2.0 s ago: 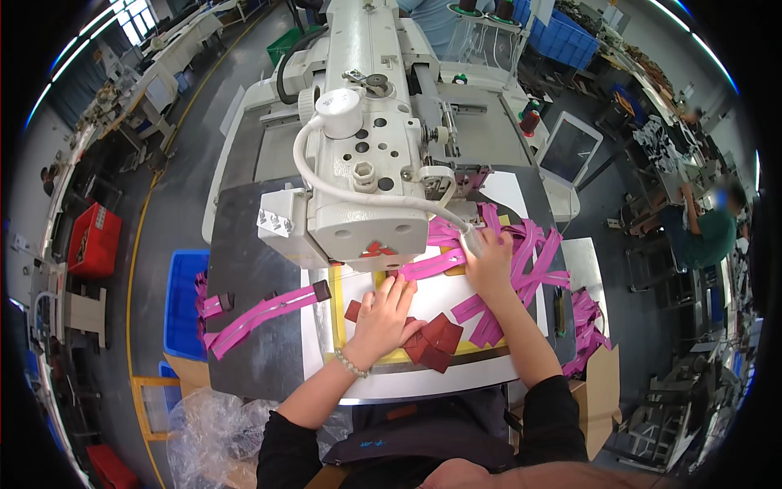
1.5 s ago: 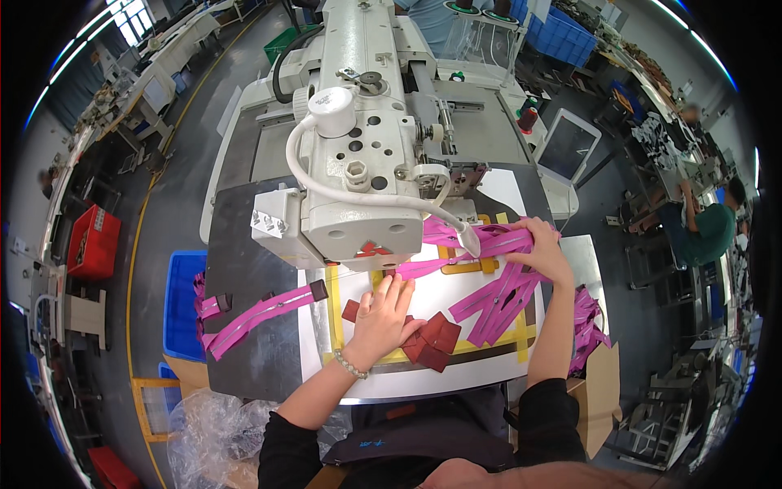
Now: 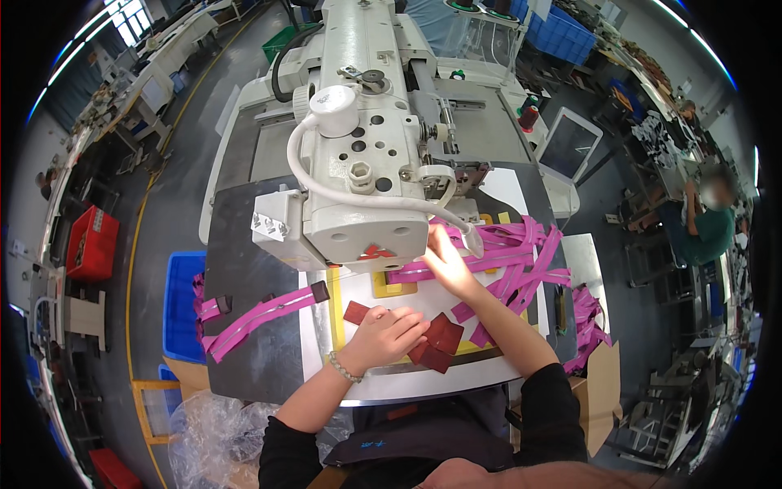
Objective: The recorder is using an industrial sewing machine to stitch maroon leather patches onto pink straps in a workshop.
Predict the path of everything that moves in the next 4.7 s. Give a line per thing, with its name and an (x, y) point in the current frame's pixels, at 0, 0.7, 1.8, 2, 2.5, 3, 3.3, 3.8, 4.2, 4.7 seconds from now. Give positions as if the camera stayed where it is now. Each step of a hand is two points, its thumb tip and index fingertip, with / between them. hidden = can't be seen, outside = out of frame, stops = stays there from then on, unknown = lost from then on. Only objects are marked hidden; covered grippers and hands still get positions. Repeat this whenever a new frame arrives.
left hand: (421, 337)/(426, 323) (423, 340)/(416, 307) (422, 350)/(413, 317) (423, 349)/(416, 314) (427, 351)/(421, 311) (421, 359)/(416, 321) (421, 358)/(417, 321) (420, 357)/(417, 324) (404, 343)/(414, 323) (406, 343)/(416, 320)
right hand: (419, 250)/(419, 236) (430, 284)/(420, 278) (434, 297)/(423, 283) (435, 297)/(423, 282) (434, 299)/(422, 283) (435, 297)/(421, 280) (437, 300)/(423, 287) stops

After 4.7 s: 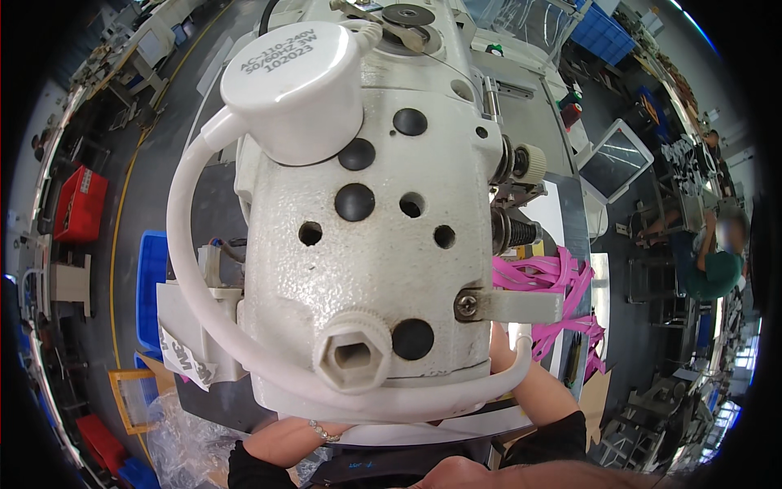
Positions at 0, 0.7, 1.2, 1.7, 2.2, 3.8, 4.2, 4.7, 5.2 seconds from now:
left hand: (399, 381)/(415, 357) (385, 367)/(410, 352) (420, 395)/(413, 357) (411, 398)/(410, 361) (413, 389)/(413, 358) (406, 364)/(397, 354) (371, 340)/(374, 334) (368, 341)/(374, 332) (383, 335)/(393, 318)
right hand: (445, 336)/(432, 322) (446, 336)/(431, 322) (444, 333)/(425, 313) (445, 337)/(427, 314) (444, 339)/(424, 319) (432, 345)/(425, 334) (428, 338)/(423, 330) (427, 339)/(420, 329) (417, 339)/(410, 324)

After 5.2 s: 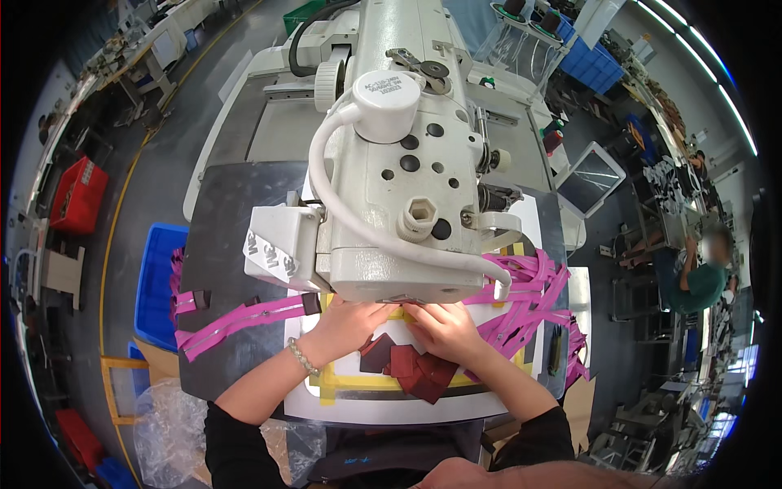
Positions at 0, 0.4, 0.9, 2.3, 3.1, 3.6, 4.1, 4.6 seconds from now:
left hand: (385, 321)/(394, 306) (382, 320)/(388, 299) (378, 320)/(381, 294) (377, 314)/(386, 292) (378, 312)/(387, 290) (378, 312)/(386, 291) (378, 313)/(387, 290) (363, 312)/(365, 288)
right hand: (415, 324)/(410, 309) (405, 317)/(403, 301) (408, 319)/(405, 300) (411, 319)/(406, 307) (412, 318)/(404, 304) (413, 319)/(405, 305) (413, 319)/(403, 302) (401, 317)/(401, 305)

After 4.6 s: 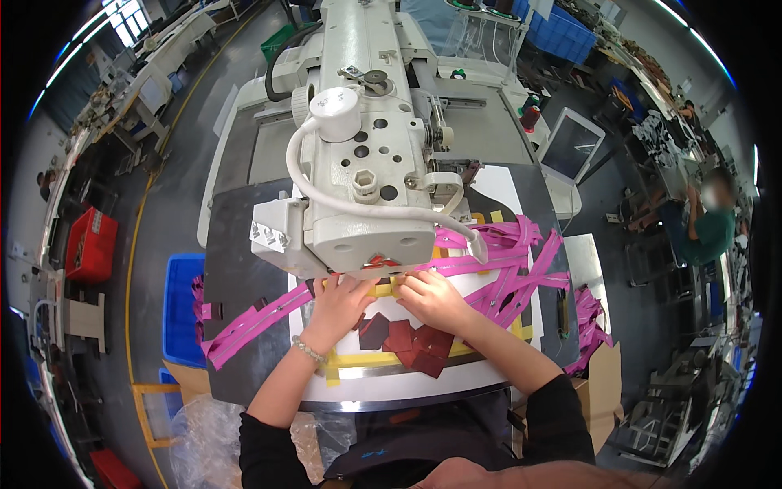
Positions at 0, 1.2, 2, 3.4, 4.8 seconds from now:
pink zipper strap: (462, 264) (451, 253) (472, 271) (451, 304) (338, 378)
dark maroon leather patch: hidden hidden (392, 284) (396, 287) (340, 324)
pink zipper strap with dark end tab: (260, 319) (260, 318) (267, 323) (240, 353) (240, 353)
left hand: (369, 303)/(368, 281) (373, 292)/(355, 276) (384, 308)/(366, 276) (386, 304)/(370, 286) (343, 338)/(348, 306)
right hand: (403, 302)/(401, 290) (412, 288)/(409, 281) (421, 299)/(412, 294) (425, 299)/(433, 301) (369, 444)/(337, 427)

